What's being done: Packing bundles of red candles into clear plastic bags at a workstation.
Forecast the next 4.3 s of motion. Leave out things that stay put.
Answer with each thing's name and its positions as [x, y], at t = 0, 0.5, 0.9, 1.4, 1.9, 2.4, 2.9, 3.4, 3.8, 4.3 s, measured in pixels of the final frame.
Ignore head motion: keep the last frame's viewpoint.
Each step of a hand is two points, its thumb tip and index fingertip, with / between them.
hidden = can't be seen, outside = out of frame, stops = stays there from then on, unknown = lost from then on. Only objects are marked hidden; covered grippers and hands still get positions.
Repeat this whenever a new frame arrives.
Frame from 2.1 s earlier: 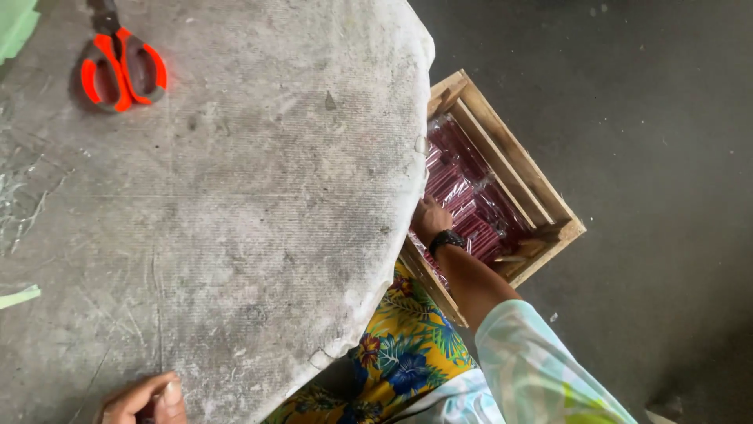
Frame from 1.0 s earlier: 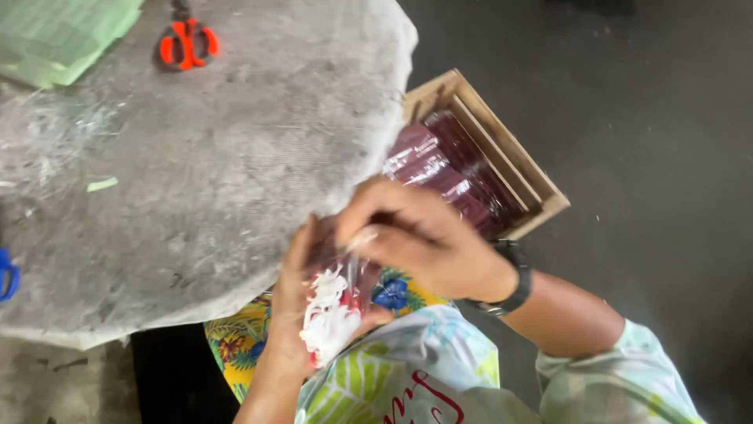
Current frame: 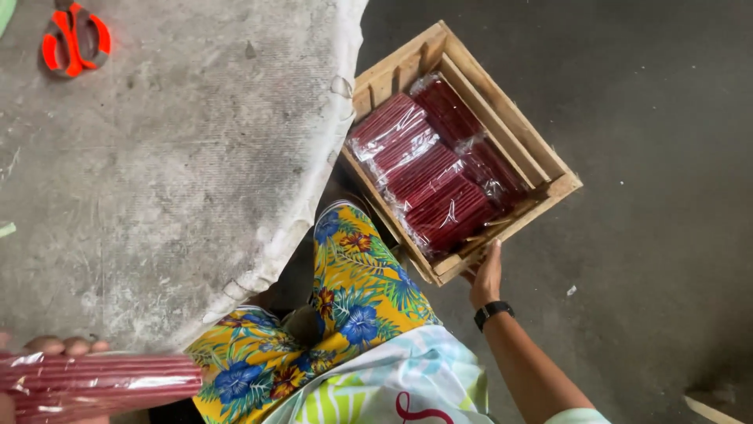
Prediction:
clear bag of red candles: [94, 384] [62, 371] [48, 379] outside outside outside outside outside outside outside
wooden crate: [453, 155] [454, 163] [463, 184] [286, 395] stops
left hand: [7, 381]/[13, 348] [23, 373]/[35, 324] [14, 383]/[24, 329] outside outside outside outside outside outside outside
right hand: [501, 242]/[479, 241] [465, 254]/[460, 264] [479, 275]/[477, 284] [397, 276]/[413, 218] [28, 289]/outside outside outside outside outside outside

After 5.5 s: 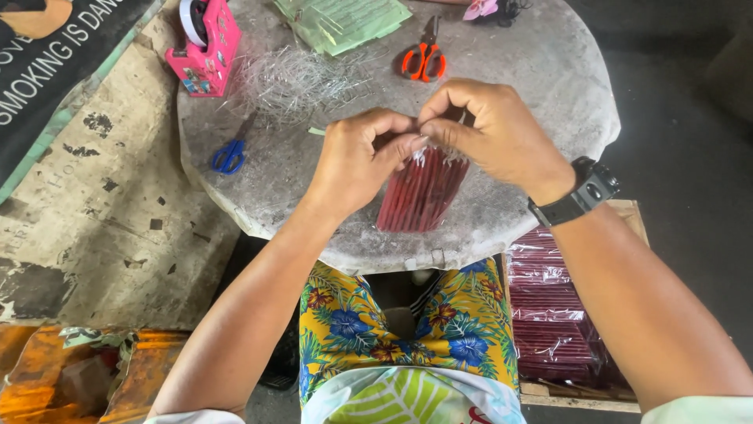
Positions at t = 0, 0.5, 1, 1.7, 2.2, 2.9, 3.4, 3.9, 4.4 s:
clear bag of red candles: [421, 188] [420, 187] [420, 191] [418, 194] [418, 195] [423, 192] [431, 196] [434, 200] [433, 203]
left hand: [425, 141]/[418, 139] [426, 137]/[415, 142] [438, 143]/[434, 131] [441, 145]/[422, 131] [446, 142]/[426, 143] [441, 140]/[435, 141] [453, 146]/[444, 144] [464, 143]/[454, 142] [469, 150]/[462, 149]
right hand: [421, 124]/[424, 128] [449, 145]/[448, 134] [434, 135]/[438, 132] [443, 125]/[428, 117] [443, 115]/[431, 94] [453, 162]/[444, 148] [440, 164]/[447, 145] [425, 165]/[433, 152] [430, 167]/[432, 143]

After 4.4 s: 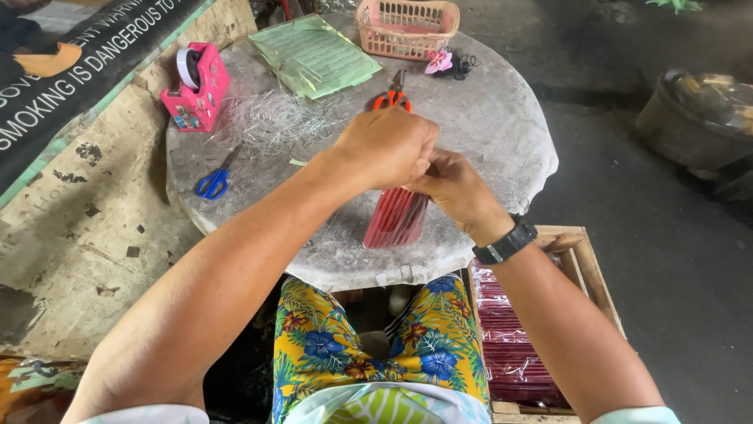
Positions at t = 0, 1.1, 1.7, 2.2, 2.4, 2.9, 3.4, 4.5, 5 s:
clear bag of red candles: [395, 214] [389, 217] [401, 198] [398, 184] [399, 189] [405, 202] [416, 207] [418, 187] [394, 145]
thin clear plastic tie strip: hidden hidden hidden hidden [253, 136] [309, 80] [449, 160] [413, 127] [406, 140]
left hand: [424, 169]/[418, 169] [409, 164]/[401, 161] [270, 92]/[259, 96] [267, 157]/[258, 157] [251, 134]/[255, 138] [308, 76]/[306, 86] [448, 152]/[443, 149] [357, 134]/[377, 135] [401, 181]/[414, 181]
right hand: [392, 183]/[393, 164] [393, 176]/[401, 180] [419, 162]/[409, 163] [419, 160]/[411, 165] [420, 163]/[412, 171] [420, 170]/[413, 173] [432, 179]/[423, 181] [447, 134]/[441, 144] [397, 103]/[400, 111]

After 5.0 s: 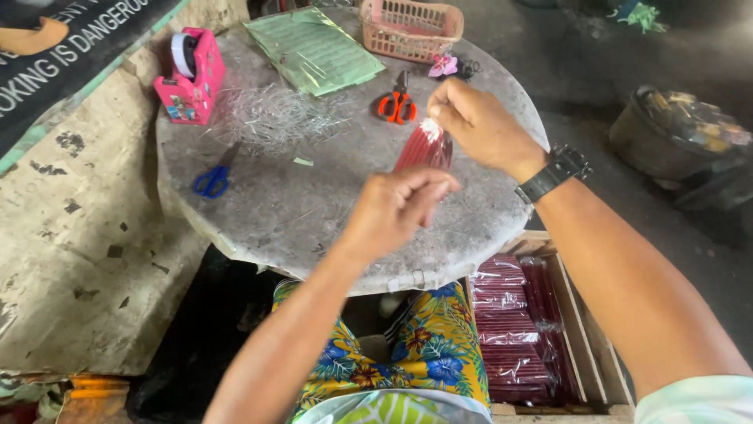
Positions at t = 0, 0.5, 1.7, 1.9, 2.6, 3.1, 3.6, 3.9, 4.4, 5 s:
clear bag of red candles: [426, 151] [431, 321] [434, 234] [440, 239] [435, 209] [426, 205] [419, 235] [415, 222] [421, 231] [419, 219]
thin clear plastic tie strip: [445, 147] [451, 158] hidden hidden [438, 192] [427, 180] [430, 178] [424, 170] [452, 177] [429, 159]
left hand: [443, 190]/[456, 190] [417, 156]/[446, 144] [473, 196]/[479, 189] [470, 198]/[477, 191] [454, 238]/[440, 241] [434, 237]/[422, 235] [427, 194]/[429, 200] [378, 131]/[365, 112] [438, 181]/[441, 178] [430, 153]/[422, 140]
right hand: [433, 108]/[433, 117] [488, 162]/[483, 184] [428, 158]/[427, 165] [431, 165]/[427, 170] [425, 181]/[438, 192] [435, 160]/[428, 165] [426, 192]/[424, 188] [428, 167]/[425, 180] [437, 163]/[428, 170] [439, 159]/[430, 163]

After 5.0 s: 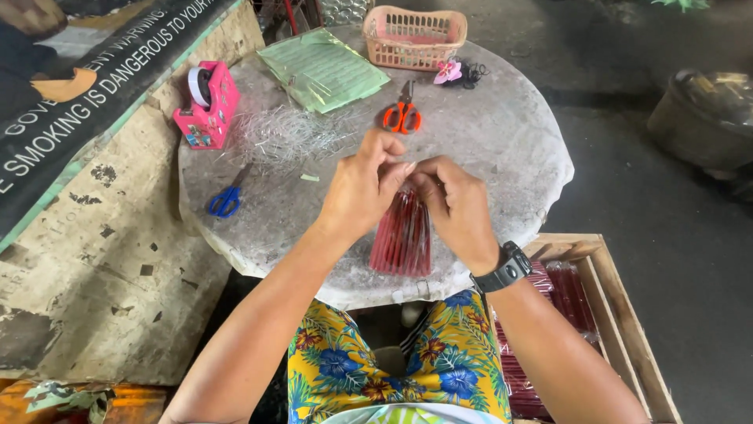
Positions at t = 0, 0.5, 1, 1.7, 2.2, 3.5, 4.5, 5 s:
thin clear plastic tie strip: [409, 172] [414, 174] [413, 176] [414, 189] [412, 191] [406, 190] [423, 166] [433, 175]
left hand: [411, 166]/[402, 154] [410, 174]/[412, 179] [408, 165]/[413, 173] [398, 177]/[398, 177] [394, 174]/[390, 177] [392, 185]/[397, 192] [423, 166]/[413, 162] [428, 172]/[423, 174]
right hand: [418, 171]/[410, 176] [422, 176]/[419, 174] [413, 185]/[418, 182] [438, 220]/[436, 243] [448, 218]/[448, 231] [420, 193]/[410, 195] [428, 172]/[425, 178] [433, 173]/[428, 177]

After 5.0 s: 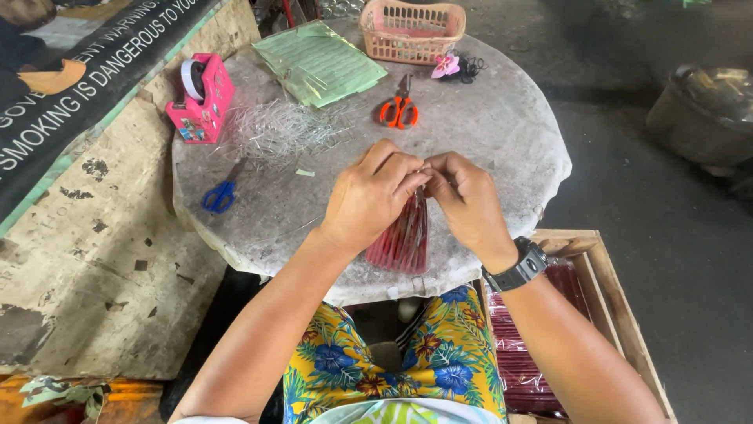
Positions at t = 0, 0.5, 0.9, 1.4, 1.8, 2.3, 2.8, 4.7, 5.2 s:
clear bag of red candles: [401, 236] [397, 230] [397, 231] [396, 227] [403, 230] [375, 229] [237, 272] [228, 378] [248, 398]
thin clear plastic tie strip: [427, 172] [418, 169] [418, 170] [416, 179] [418, 189] [369, 159] [243, 216] hidden hidden
left hand: [422, 169]/[417, 171] [411, 163]/[415, 171] [414, 162]/[416, 169] [389, 168]/[391, 178] [401, 216]/[384, 174] [388, 207]/[375, 218] [268, 273]/[254, 242] [248, 371]/[235, 370] [287, 377]/[285, 391]
right hand: [427, 170]/[422, 173] [426, 169]/[427, 169] [424, 177]/[431, 171] [444, 194]/[446, 199] [449, 209]/[447, 208] [399, 259]/[397, 240] [365, 288]/[364, 263] unknown

